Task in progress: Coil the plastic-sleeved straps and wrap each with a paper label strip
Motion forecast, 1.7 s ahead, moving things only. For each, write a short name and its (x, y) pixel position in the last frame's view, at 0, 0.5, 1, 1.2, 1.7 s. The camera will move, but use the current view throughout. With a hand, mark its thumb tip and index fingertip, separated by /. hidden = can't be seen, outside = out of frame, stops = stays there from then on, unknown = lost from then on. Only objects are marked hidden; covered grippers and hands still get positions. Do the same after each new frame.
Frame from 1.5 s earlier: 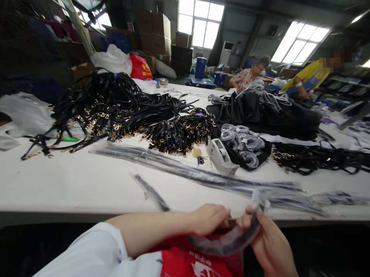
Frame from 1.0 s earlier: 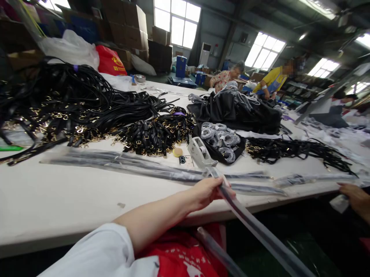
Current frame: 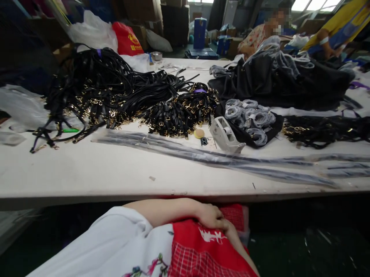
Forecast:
black strap in clear plastic sleeve: hidden hidden (241, 234) (242, 222) (241, 220)
left hand: (231, 223)/(225, 221) (226, 213)/(226, 213) (233, 236)/(231, 230) (239, 221)/(232, 222) (243, 220)/(230, 221)
right hand: (216, 206)/(211, 209) (241, 215)/(239, 229) (247, 214)/(244, 217) (244, 217)/(242, 226) (248, 213)/(243, 212)

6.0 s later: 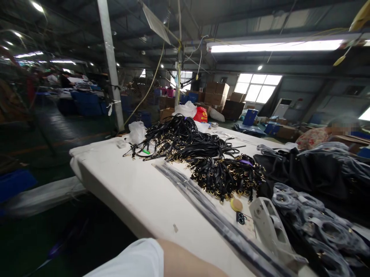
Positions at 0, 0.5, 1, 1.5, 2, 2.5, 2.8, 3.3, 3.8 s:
black strap in clear plastic sleeve: hidden (283, 268) outside outside outside outside outside outside outside

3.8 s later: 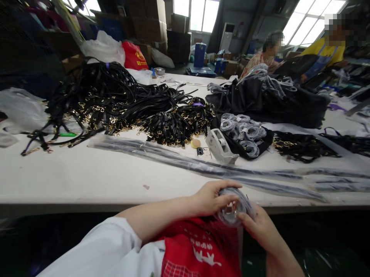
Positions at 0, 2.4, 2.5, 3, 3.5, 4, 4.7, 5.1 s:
black strap in clear plastic sleeve: (234, 206) (206, 232) (207, 231) (206, 234) (207, 237) (206, 234) (206, 237) (207, 237)
white and brown paper label strip: hidden hidden (250, 227) (246, 210) (221, 200) (212, 192) (218, 188) (216, 192)
left hand: (238, 201)/(241, 190) (209, 212)/(217, 219) (210, 213)/(217, 219) (210, 215)/(217, 222) (218, 217)/(218, 229) (214, 209)/(219, 224) (217, 214)/(207, 234) (212, 216)/(213, 231)

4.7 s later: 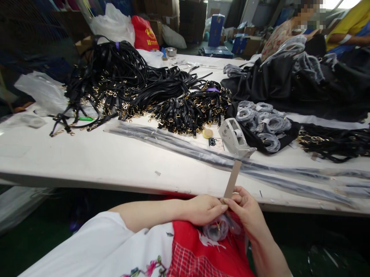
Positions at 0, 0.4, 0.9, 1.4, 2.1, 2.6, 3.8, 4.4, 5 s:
black strap in clear plastic sleeve: (217, 228) (217, 228) (217, 229) (217, 229) (217, 228) (216, 227) (212, 218) stops
white and brown paper label strip: (232, 182) (229, 185) (228, 186) (228, 186) (225, 194) (219, 185) (244, 215) stops
brown paper label strip: hidden hidden hidden hidden (230, 183) (239, 174) stops
left hand: (229, 208)/(218, 225) (223, 208)/(223, 222) (225, 211)/(229, 221) (226, 211)/(223, 222) (219, 211)/(212, 218) (217, 207)/(218, 219) (218, 198)/(221, 206) (220, 200)/(221, 207) (221, 201)/(219, 204)
right hand: (225, 198)/(228, 192) (230, 192)/(230, 193) (227, 193)/(229, 196) (226, 193)/(228, 197) (234, 197)/(231, 201) (230, 201)/(217, 191) (250, 219)/(250, 220) (254, 218)/(253, 216) (253, 221)/(254, 224)

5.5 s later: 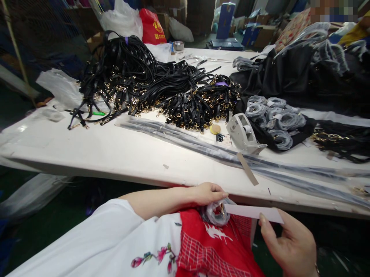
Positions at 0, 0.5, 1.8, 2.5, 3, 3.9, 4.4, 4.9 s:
black strap in clear plastic sleeve: (218, 212) (218, 213) (220, 215) (219, 213) (219, 212) (220, 220) (223, 214) (223, 213)
white and brown paper label strip: (254, 212) (255, 213) (252, 213) (240, 209) (237, 215) (230, 206) (232, 199) (229, 203)
left hand: (228, 195)/(224, 201) (228, 196)/(225, 201) (230, 198)/(226, 204) (228, 195)/(227, 201) (228, 194)/(226, 201) (231, 211)/(228, 212) (230, 201)/(226, 211) (228, 207)/(228, 197)
right hand: (261, 217)/(259, 218) (261, 220)/(260, 218) (256, 216)/(251, 208) (242, 210)/(242, 206) (234, 216)/(231, 211) (232, 196)/(231, 205) (227, 194)/(224, 194) (229, 201)/(226, 195)

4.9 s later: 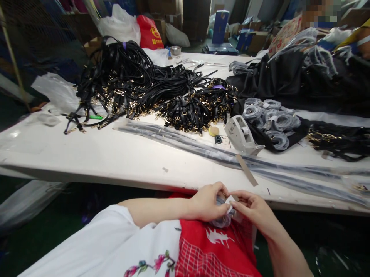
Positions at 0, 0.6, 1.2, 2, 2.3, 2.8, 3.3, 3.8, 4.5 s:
black strap in clear plastic sleeve: (224, 215) (222, 194) (227, 188) (224, 198) (225, 194) (232, 175) (233, 174) (236, 172) (334, 133)
white and brown paper label strip: (230, 204) (226, 195) (226, 188) (225, 196) (227, 192) (231, 178) (231, 177) (233, 178) hidden
left hand: (230, 209)/(229, 198) (231, 202)/(231, 199) (234, 183)/(229, 188) (233, 192)/(226, 194) (234, 188)/(228, 190) (233, 174)/(233, 172) (232, 170)/(230, 179) (232, 172)/(240, 171) (206, 168)/(209, 160)
right hand: (230, 202)/(227, 197) (235, 202)/(225, 197) (261, 158)/(262, 151) (258, 140)/(253, 143) (254, 159)/(252, 165) (239, 183)/(235, 188) (229, 178)/(231, 190) (230, 176)/(228, 181) (299, 138)/(319, 141)

